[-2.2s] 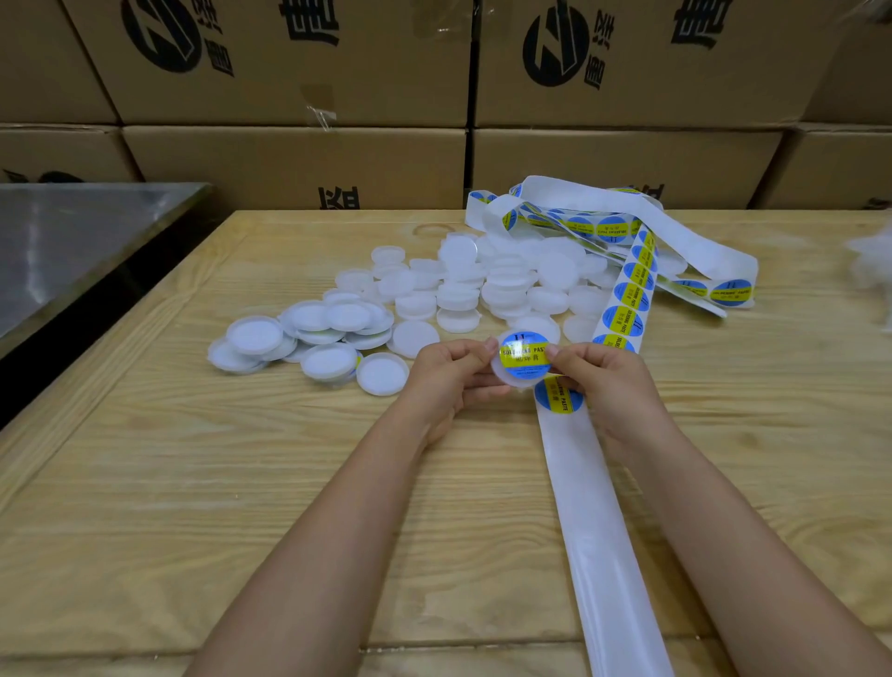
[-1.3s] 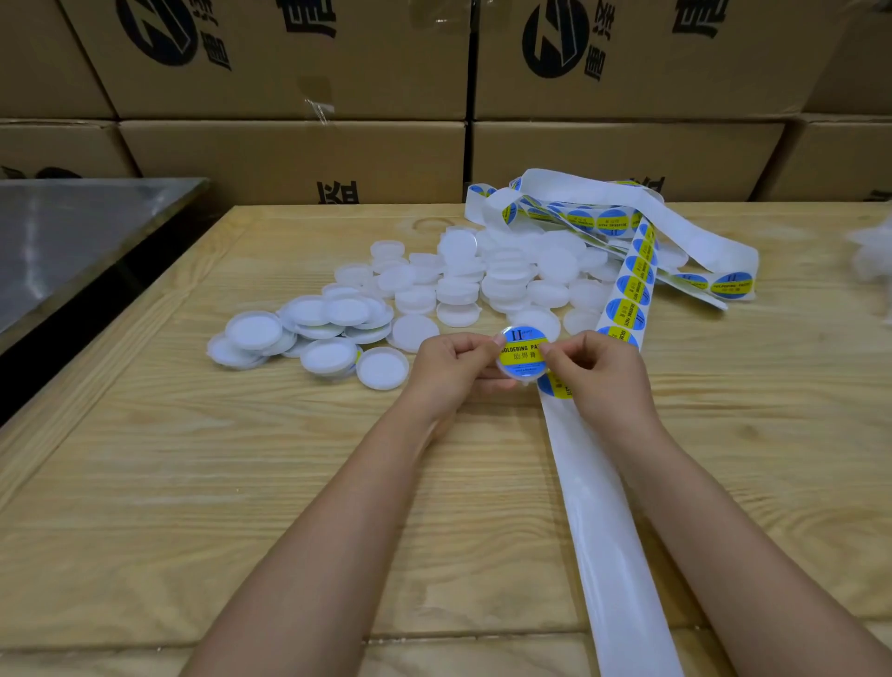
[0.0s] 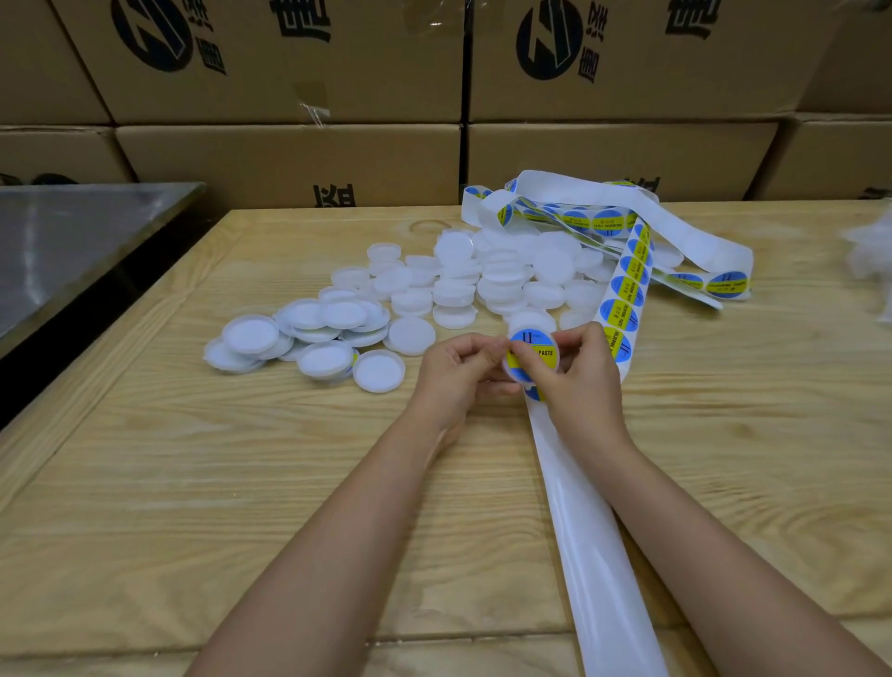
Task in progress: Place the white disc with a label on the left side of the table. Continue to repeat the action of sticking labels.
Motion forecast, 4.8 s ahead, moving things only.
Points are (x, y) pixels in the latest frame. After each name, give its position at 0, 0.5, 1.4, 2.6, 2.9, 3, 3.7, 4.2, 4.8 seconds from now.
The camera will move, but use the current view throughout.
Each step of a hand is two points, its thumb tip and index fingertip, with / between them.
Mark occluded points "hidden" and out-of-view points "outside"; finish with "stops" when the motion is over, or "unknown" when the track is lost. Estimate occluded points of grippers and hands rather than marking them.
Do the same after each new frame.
white plastic disc: (531, 357) (518, 351) (347, 318) (345, 337) stops
white plastic disc: (410, 335) (410, 335) (410, 335) (410, 335) (410, 335) (410, 335) (410, 335) (410, 335) (451, 344)
long strip of labels: (553, 395) (553, 395) (576, 382) (557, 386) (549, 385) (549, 386) (553, 388) (549, 395) (549, 395)
round blue and yellow sticker: (537, 391) (537, 391) (537, 391) (533, 384) (529, 381) (527, 381) (494, 336) (521, 340) (537, 331)
round blue and yellow sticker: hidden hidden (597, 380) (574, 386) hidden hidden hidden hidden hidden
left hand: (505, 339)/(513, 354) (491, 329)/(512, 343) (353, 305)/(350, 297) (552, 394)/(540, 364) (544, 390)/(534, 367) (546, 389)/(534, 368) (481, 333)/(480, 325) (500, 338)/(507, 321) (460, 352)/(447, 335)
right hand: (510, 344)/(549, 342) (529, 344)/(545, 346) (616, 323)/(622, 313) (582, 358)/(609, 327) (556, 359)/(537, 351) (554, 362)/(534, 358) (556, 362)/(544, 359) (544, 340)/(545, 349) (561, 333)/(558, 342)

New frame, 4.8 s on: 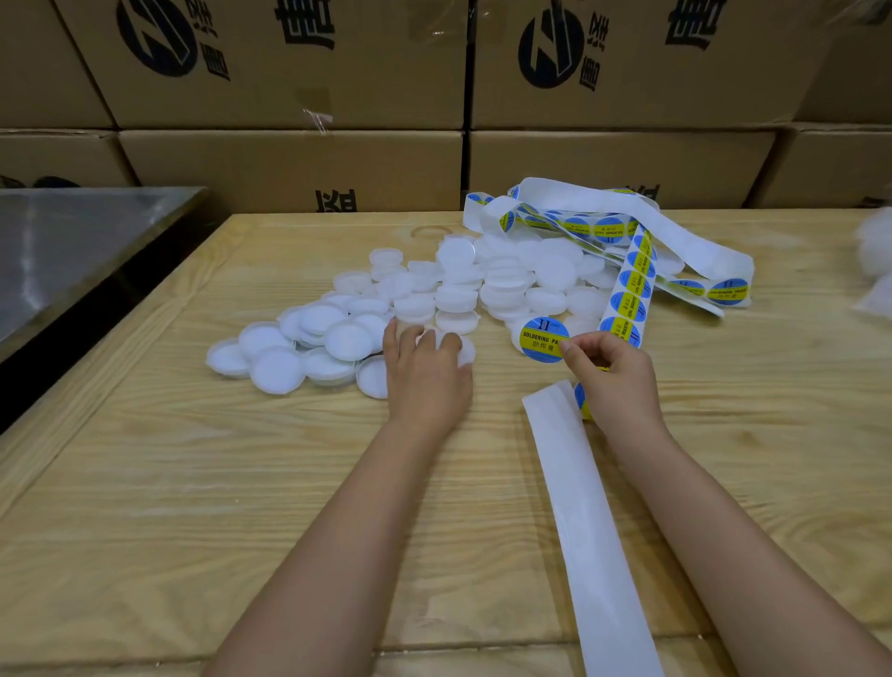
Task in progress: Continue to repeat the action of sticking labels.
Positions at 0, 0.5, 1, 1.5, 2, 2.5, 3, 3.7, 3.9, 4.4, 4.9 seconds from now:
white plastic disc: (454, 350) (505, 358) (512, 370) (519, 350) (514, 357) (520, 361) (522, 363) (520, 356) (527, 361) (528, 357) (519, 355)
round blue and yellow sticker: (545, 339) (556, 300) (518, 318) (551, 306) (530, 345) (523, 357) (522, 362) (520, 355) (528, 359) (530, 355) (519, 355)
left hand: (463, 358)/(450, 341) (499, 386)/(510, 316) (490, 346)/(502, 330) (488, 342)/(508, 340) (487, 340)/(506, 351) (496, 341)/(513, 353) (502, 344)/(514, 358) (497, 345)/(512, 354) (504, 348)/(522, 357) (501, 340)/(516, 354) (492, 338)/(509, 344)
right hand: (565, 340)/(562, 349) (538, 347)/(557, 316) (510, 382)/(521, 335) (535, 353)/(557, 322) (550, 334)/(550, 352) (540, 344)/(537, 360) (536, 347)/(542, 364) (534, 345)/(572, 292) (545, 334)/(549, 348) (504, 350)/(551, 344) (532, 349)/(546, 350)

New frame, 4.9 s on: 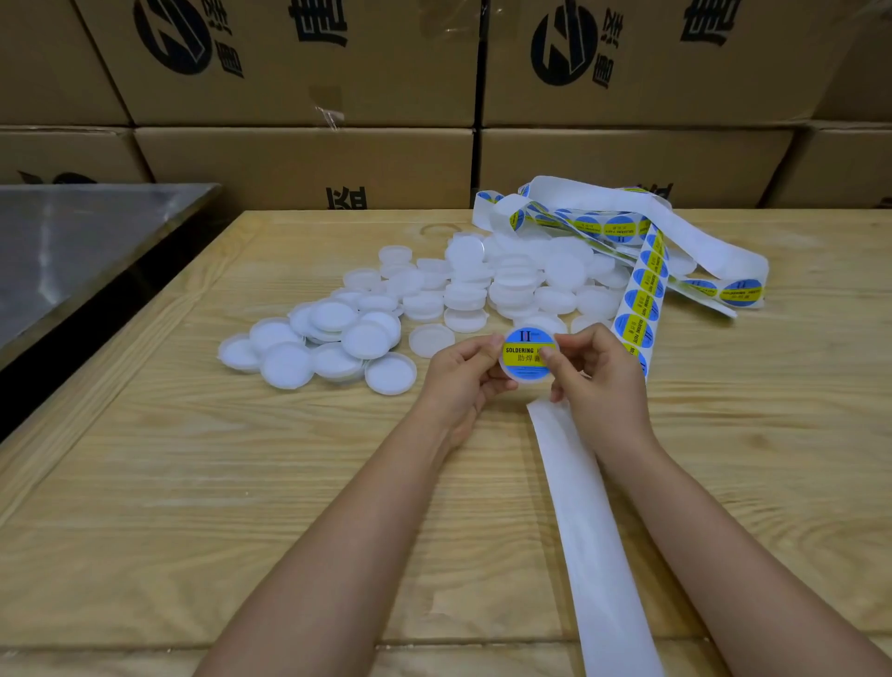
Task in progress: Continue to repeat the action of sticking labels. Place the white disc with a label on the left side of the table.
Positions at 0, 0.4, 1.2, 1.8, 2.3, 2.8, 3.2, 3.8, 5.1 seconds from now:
white plastic disc: (528, 353) (532, 362) (336, 319) (334, 327) stops
long strip of labels: (557, 410) (557, 410) (588, 401) (570, 387) (553, 377) (557, 384) (552, 392) (552, 397) (569, 424)
round blue and yellow sticker: hidden hidden (606, 397) (571, 394) (555, 374) (559, 382) (553, 390) (552, 395) (556, 333)
round blue and yellow sticker: hidden hidden (619, 360) (587, 370) (581, 355) (574, 340) hidden hidden hidden
left hand: (501, 336)/(518, 343) (516, 349)/(525, 343) (360, 319)/(357, 310) (558, 389)/(561, 355) (533, 361)/(544, 346) (541, 361)/(544, 333) (551, 382)/(550, 353) (548, 384)/(551, 368) (475, 358)/(474, 311)
right hand: (541, 348)/(556, 349) (559, 335)/(563, 352) (630, 347)/(675, 336) (602, 347)/(604, 360) (562, 347)/(592, 308) (565, 363)/(591, 300) (567, 352)/(555, 334) (579, 366)/(558, 366) (570, 339)/(569, 349)

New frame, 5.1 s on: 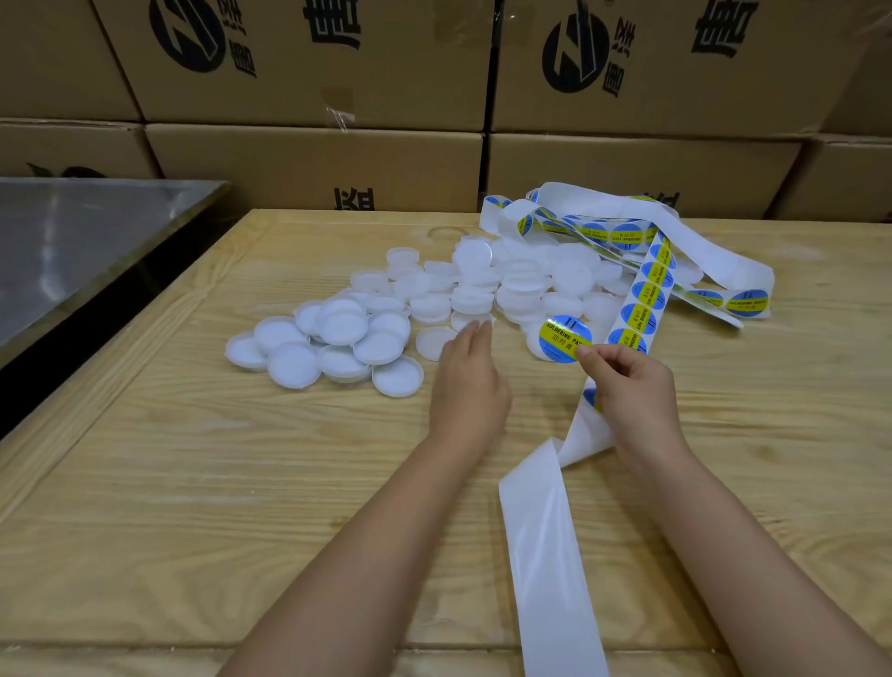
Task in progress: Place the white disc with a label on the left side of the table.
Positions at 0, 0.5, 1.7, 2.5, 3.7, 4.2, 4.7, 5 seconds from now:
white plastic disc: (435, 342) hidden (522, 357) (532, 363) (546, 354) (561, 365) (551, 358) (538, 352)
round blue and yellow sticker: (564, 339) (558, 329) (550, 341) (537, 359) (546, 354) (560, 365) (552, 356) (537, 352)
left hand: (482, 362)/(482, 315) (467, 364)/(480, 351) (502, 338)/(517, 349) (513, 341)/(524, 358) (528, 342)/(535, 357) (540, 353)/(546, 365) (532, 344)/(533, 359) (509, 332)/(524, 347)
right hand: (578, 345)/(577, 355) (564, 360)/(565, 343) (565, 341)/(561, 353) (555, 352)/(558, 372) (558, 350)/(575, 353) (576, 334)/(585, 359) (528, 352)/(557, 344) (540, 352)/(559, 345)

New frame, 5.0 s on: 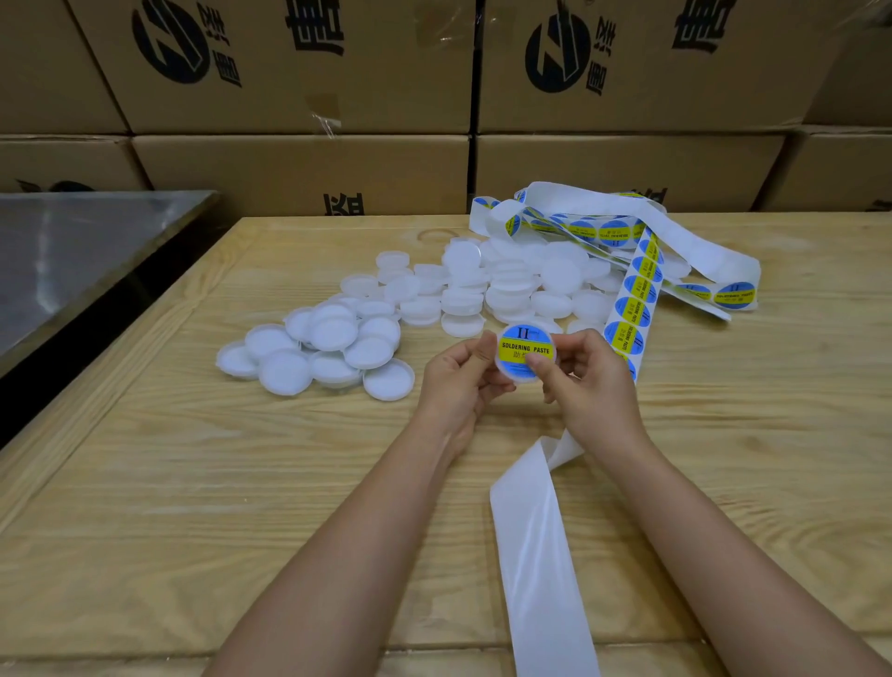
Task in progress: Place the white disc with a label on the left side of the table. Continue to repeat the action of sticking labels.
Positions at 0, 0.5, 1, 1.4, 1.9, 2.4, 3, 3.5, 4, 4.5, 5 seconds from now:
white plastic disc: (524, 352) (539, 366) (386, 325) (337, 327) stops
white plastic disc: (541, 329) (541, 329) (541, 329) (541, 329) (541, 329) (541, 329) (541, 329) (541, 329) (541, 329) (541, 329) (531, 359)
long strip of labels: (567, 445) (567, 445) (594, 413) (593, 413) (572, 402) (550, 408) (545, 411) (555, 400) (562, 431) stops
round blue and yellow sticker: (524, 352) (539, 364) hidden hidden hidden hidden hidden hidden hidden hidden hidden
round blue and yellow sticker: hidden hidden (604, 399) (600, 400) (581, 386) (555, 386) (545, 391) (537, 349) (547, 350) (587, 329) (581, 287)
left hand: (495, 333)/(512, 347) (518, 348)/(522, 361) (410, 310)/(405, 307) (342, 332)/(343, 327) (513, 351)/(516, 340) (553, 384)/(552, 347) (546, 388)/(536, 372) (518, 355)/(518, 355) (520, 354)/(523, 347) (517, 364)/(530, 333) (522, 353)/(524, 354)
right hand: (527, 352)/(545, 344) (561, 335)/(569, 364) (626, 332)/(627, 319) (624, 346)/(629, 329) (605, 364)/(605, 340) (575, 355)/(571, 334) (562, 361)/(560, 343) (592, 369)/(585, 355) (563, 348)/(561, 348) (604, 332)/(602, 333) (567, 349)/(584, 303)

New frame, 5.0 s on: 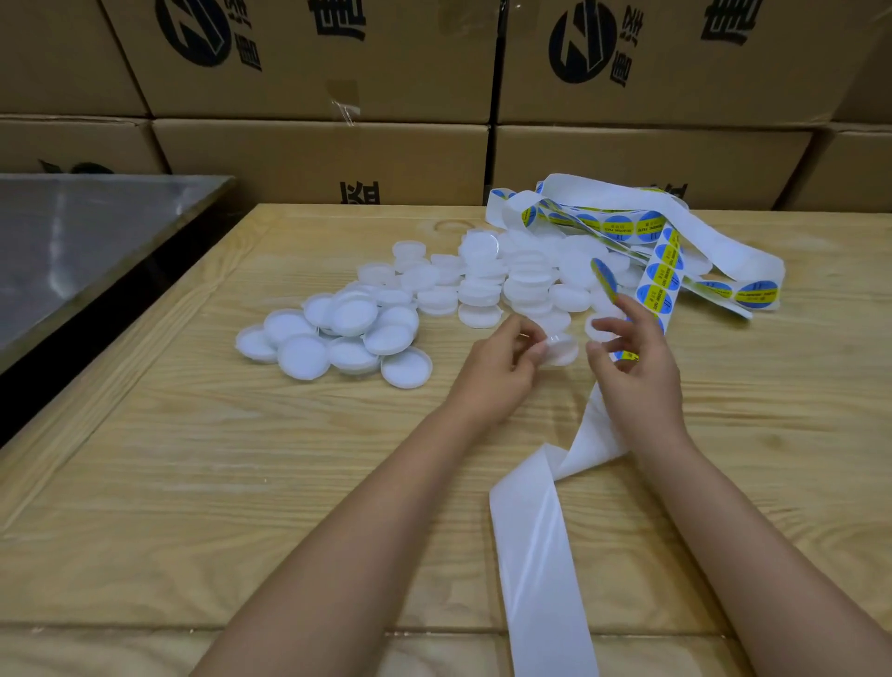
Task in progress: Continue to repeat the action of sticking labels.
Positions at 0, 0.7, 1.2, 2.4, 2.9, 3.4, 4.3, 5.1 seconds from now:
white plastic disc: (555, 349) (525, 360) (527, 351) (539, 362) (540, 358) (540, 357) (539, 347) (546, 351)
round blue and yellow sticker: (605, 279) (573, 304) (585, 300) (541, 358) (538, 358) (538, 356) (538, 347) (545, 350)
left hand: (542, 344)/(544, 345) (506, 336)/(518, 347) (503, 337)/(518, 344) (517, 345)/(530, 353) (522, 344)/(532, 353) (519, 343)/(534, 353) (514, 336)/(526, 341) (521, 341)/(531, 344)
right hand: (588, 341)/(608, 296) (550, 351)/(577, 314) (585, 327)/(594, 316) (554, 346)/(565, 372) (557, 349)/(561, 364) (551, 346)/(576, 303) (520, 356)/(546, 349) (528, 352)/(563, 354)

